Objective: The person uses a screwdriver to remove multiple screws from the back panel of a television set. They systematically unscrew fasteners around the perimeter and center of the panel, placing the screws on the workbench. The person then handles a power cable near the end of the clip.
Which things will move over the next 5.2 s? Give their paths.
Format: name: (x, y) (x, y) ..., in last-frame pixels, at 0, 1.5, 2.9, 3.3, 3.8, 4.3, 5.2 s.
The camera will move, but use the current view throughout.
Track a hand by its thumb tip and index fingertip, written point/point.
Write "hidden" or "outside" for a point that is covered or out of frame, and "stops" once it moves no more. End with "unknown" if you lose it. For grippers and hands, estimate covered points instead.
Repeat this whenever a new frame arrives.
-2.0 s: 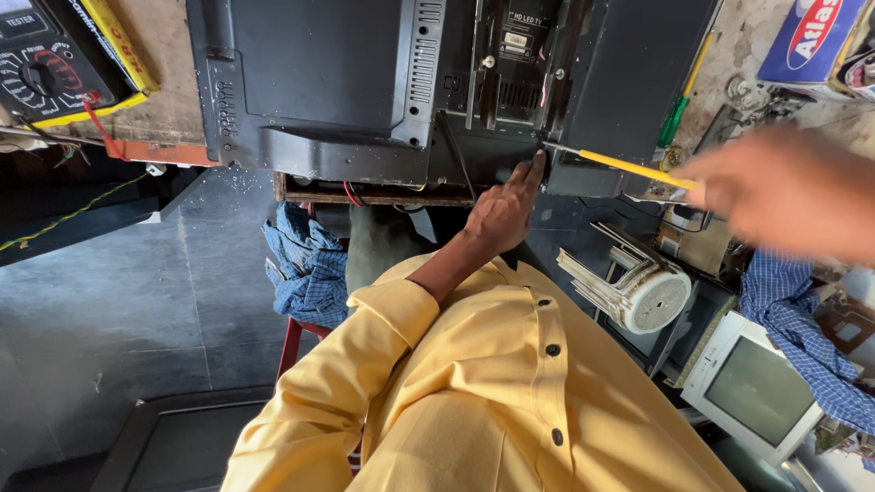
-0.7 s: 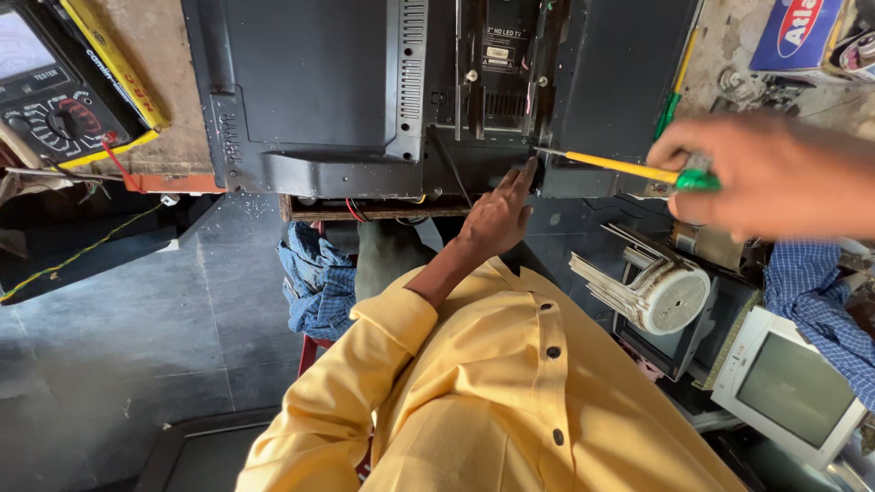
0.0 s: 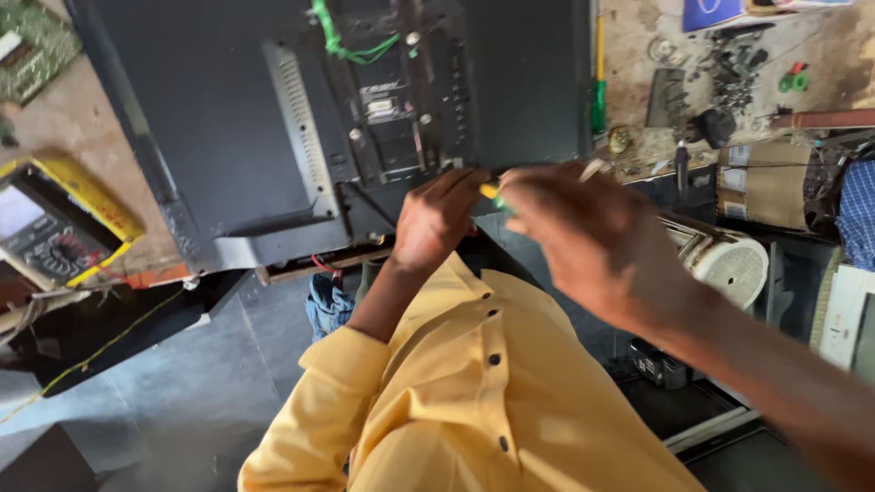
yellow screwdriver with green handle: (492, 194) (791, 83) (555, 167) (476, 209) (346, 291) (325, 290) (265, 278)
small metal screw: hidden (704, 60) (392, 223) (347, 263) (310, 285) (305, 287) hidden
left hand: (473, 198)/(485, 177) (526, 178)/(527, 172) (379, 229)/(389, 222) (361, 247)/(367, 228) (344, 250)/(354, 224) (337, 251)/(347, 226) (310, 256)/(293, 248)
right hand: (517, 223)/(519, 193) (808, 79)/(855, 72) (679, 191)/(665, 179) (541, 193)/(538, 180) (364, 281)/(367, 271) (341, 278)/(332, 269) (287, 272)/(240, 234)

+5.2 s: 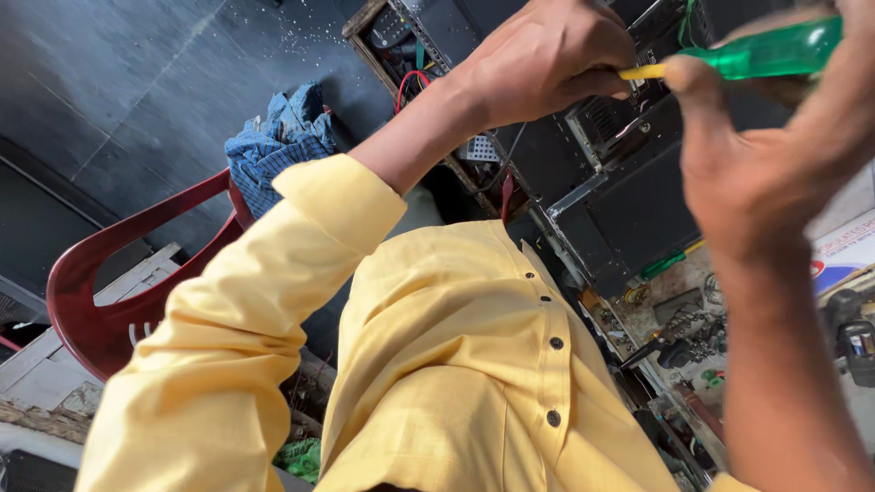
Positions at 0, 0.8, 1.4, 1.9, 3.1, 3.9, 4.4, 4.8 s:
yellow screwdriver with green handle: (659, 70) (660, 70) (655, 66) (684, 55) (673, 154) (671, 142) (702, 141) (731, 153)
left hand: (624, 96)/(629, 67) (613, 88)/(618, 72) (601, 81)/(602, 85) (614, 85)/(612, 80) (521, 110)/(494, 105) (523, 101)/(508, 96) (534, 102)/(506, 95) (536, 101)/(502, 86)
right hand: (670, 96)/(803, 22) (729, 94)/(756, 48) (739, 87)/(762, 64) (743, 105)/(764, 89) (766, 223)/(727, 164) (719, 201)/(697, 145) (741, 189)/(718, 140) (751, 190)/(744, 162)

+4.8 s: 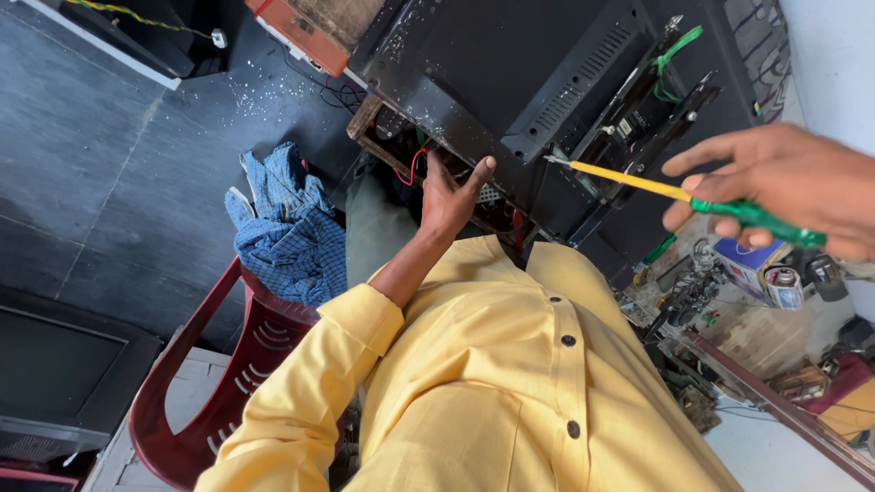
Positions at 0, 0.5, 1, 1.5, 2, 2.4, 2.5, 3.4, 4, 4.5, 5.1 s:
yellow screwdriver with green handle: (673, 193) (670, 194) (666, 192) (620, 183) (694, 257) (799, 300) (795, 283) (735, 181) stops
black TV power cable: (536, 189) (536, 189) (536, 189) (536, 189) (536, 189) (567, 202) (559, 215) (611, 370) (500, 471) (509, 390) (415, 368)
left hand: (493, 160)/(456, 148) (496, 160)/(459, 147) (493, 159)/(460, 144) (486, 156)/(455, 146) (500, 164)/(482, 152) (501, 236)/(499, 212) (489, 245)/(486, 223) (478, 274)/(481, 295) (378, 287)/(368, 307) (202, 284)/(194, 289) outside
right hand: (691, 209)/(677, 183) (677, 190)/(664, 169) (667, 202)/(653, 188) (675, 225)/(670, 220) (712, 265)/(678, 237) (772, 343)/(780, 319) (746, 309)/(764, 299) (541, 308)/(539, 281) (573, 356)/(556, 362) (734, 277)/(709, 296) (613, 250)/(603, 267)

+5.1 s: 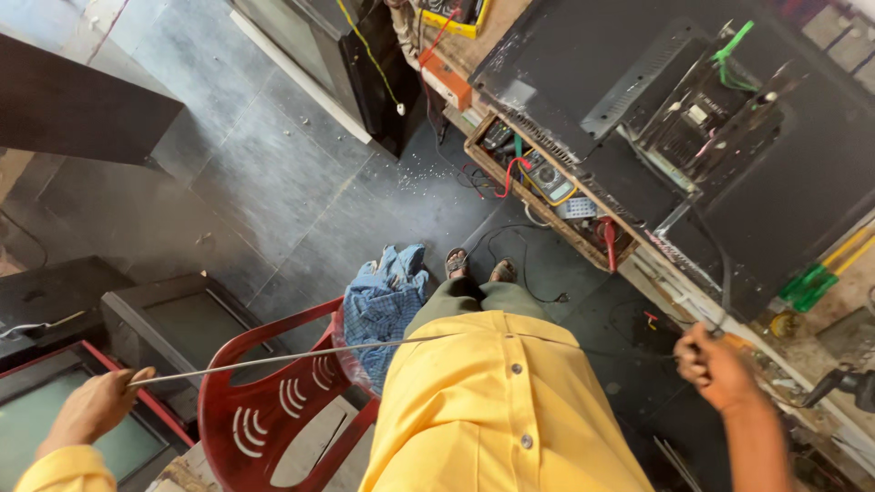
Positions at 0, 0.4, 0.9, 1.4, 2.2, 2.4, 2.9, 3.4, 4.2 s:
black TV power cable: (485, 336) (604, 363) (369, 230) (458, 167) (475, 150) (476, 152) (476, 149) (473, 155) (563, 239)
left hand: (158, 382)/(143, 392) (137, 326)/(160, 341) (286, 192)/(277, 200) (401, 128)/(418, 135) (431, 98)/(440, 103) (436, 98)/(443, 103) (440, 93)/(445, 102) (440, 84)/(449, 89) (424, 173)/(429, 182)
right hand: (703, 321)/(692, 339) (609, 331)/(602, 341) (581, 325)/(583, 332) (581, 309)/(580, 306) (569, 317)/(569, 316) (569, 318)/(568, 316) (565, 313)/(565, 311) (578, 308)/(576, 306) (542, 320)/(542, 311)

